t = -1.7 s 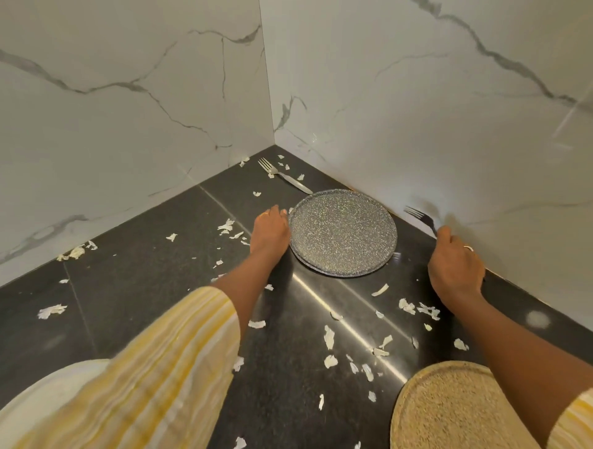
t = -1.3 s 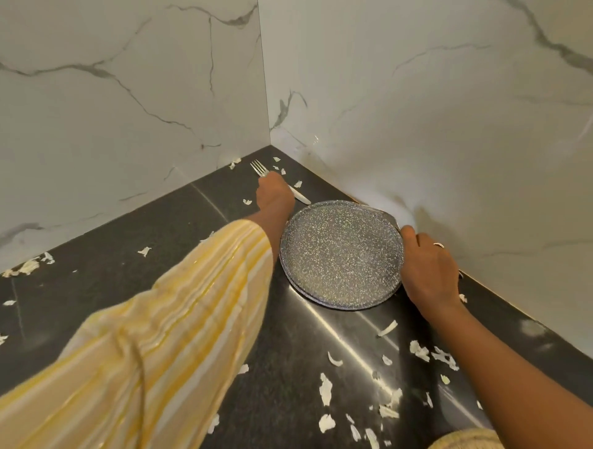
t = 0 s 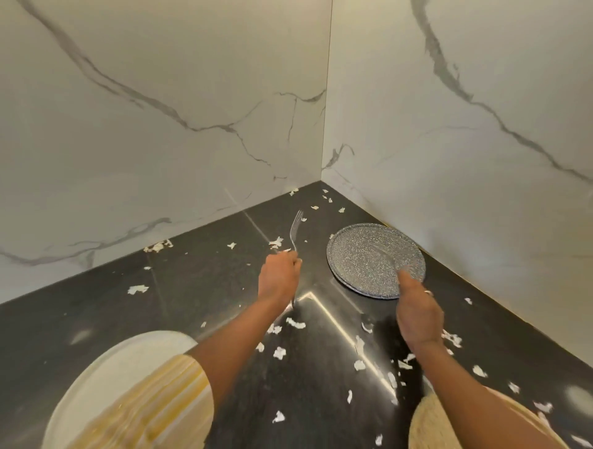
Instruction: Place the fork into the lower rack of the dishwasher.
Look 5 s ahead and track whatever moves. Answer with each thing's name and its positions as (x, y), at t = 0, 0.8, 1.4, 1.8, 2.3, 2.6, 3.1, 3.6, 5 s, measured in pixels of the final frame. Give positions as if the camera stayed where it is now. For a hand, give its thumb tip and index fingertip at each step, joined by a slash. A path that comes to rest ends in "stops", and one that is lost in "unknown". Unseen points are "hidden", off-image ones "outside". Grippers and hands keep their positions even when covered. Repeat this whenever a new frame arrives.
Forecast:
steel fork: (398, 270) outside outside hidden hidden hidden hidden hidden hidden
steel fork: (294, 248) outside outside outside hidden hidden hidden outside outside
left hand: (297, 258)/(294, 266) outside outside unknown
right hand: (408, 298)/(400, 273) outside outside unknown

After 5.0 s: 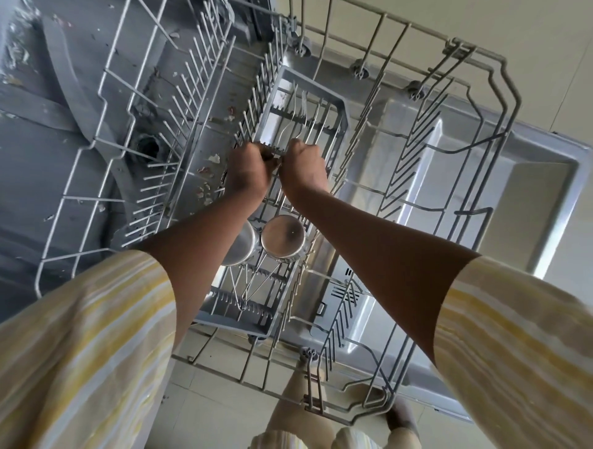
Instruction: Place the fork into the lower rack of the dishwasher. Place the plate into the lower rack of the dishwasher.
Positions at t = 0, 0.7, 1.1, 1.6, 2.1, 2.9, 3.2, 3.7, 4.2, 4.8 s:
steel fork: (299, 137) (297, 152) (297, 152) (297, 152) hidden hidden hidden hidden hidden hidden
right hand: (298, 140)/(286, 163) (298, 161)/(291, 187) (294, 202)/(293, 195) (301, 375)/(291, 312) outside unknown

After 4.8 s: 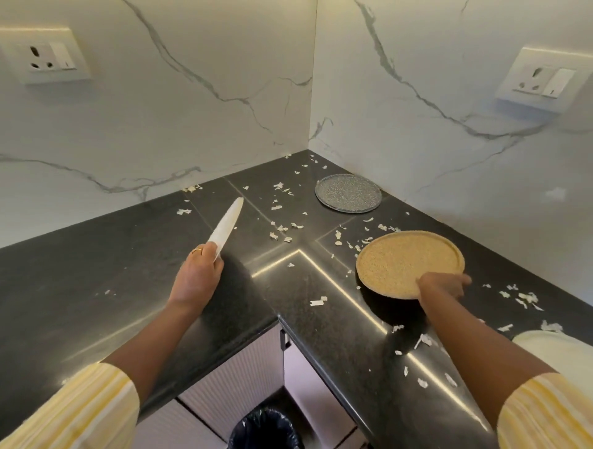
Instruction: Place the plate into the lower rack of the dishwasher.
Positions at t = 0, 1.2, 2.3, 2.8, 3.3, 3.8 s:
white plate: (224, 229) outside outside outside outside outside
tan speckled plate: (410, 265) outside hidden hidden outside outside
left hand: (214, 258)/(210, 260) outside outside outside outside outside
right hand: (430, 280)/(457, 280) outside unknown

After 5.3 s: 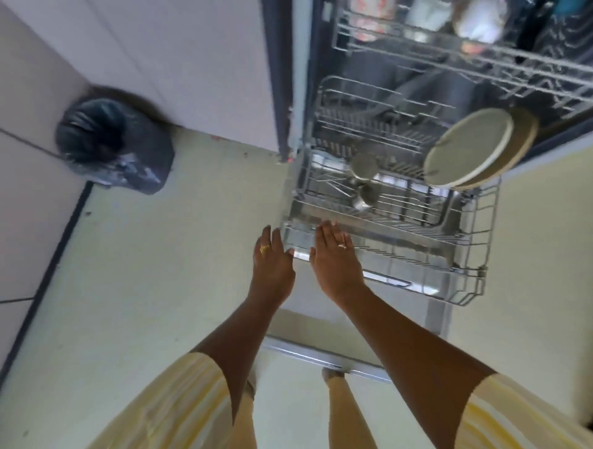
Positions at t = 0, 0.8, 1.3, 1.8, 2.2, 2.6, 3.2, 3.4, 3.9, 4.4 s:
left hand: (288, 249)/(275, 227) outside outside outside outside outside outside outside outside outside
right hand: (314, 264)/(322, 244) outside outside outside outside outside unknown

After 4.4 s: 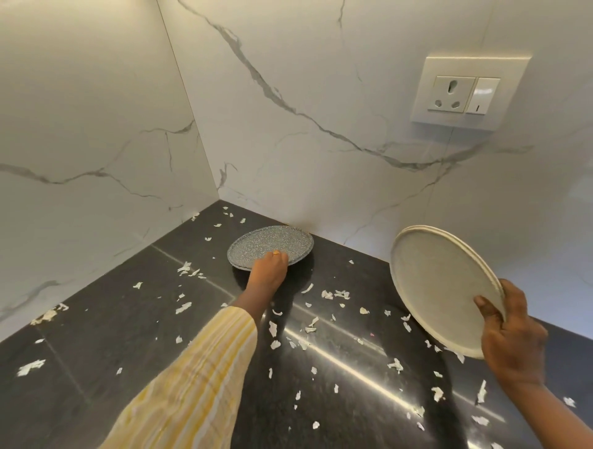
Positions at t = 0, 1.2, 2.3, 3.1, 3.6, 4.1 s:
cream plate: (448, 291) (364, 435) hidden hidden hidden hidden
grey speckled plate: (271, 247) (228, 371) hidden hidden hidden outside
left hand: (279, 259)/(281, 258) outside unknown
right hand: (480, 291)/(494, 279) outside/(438, 433) unknown

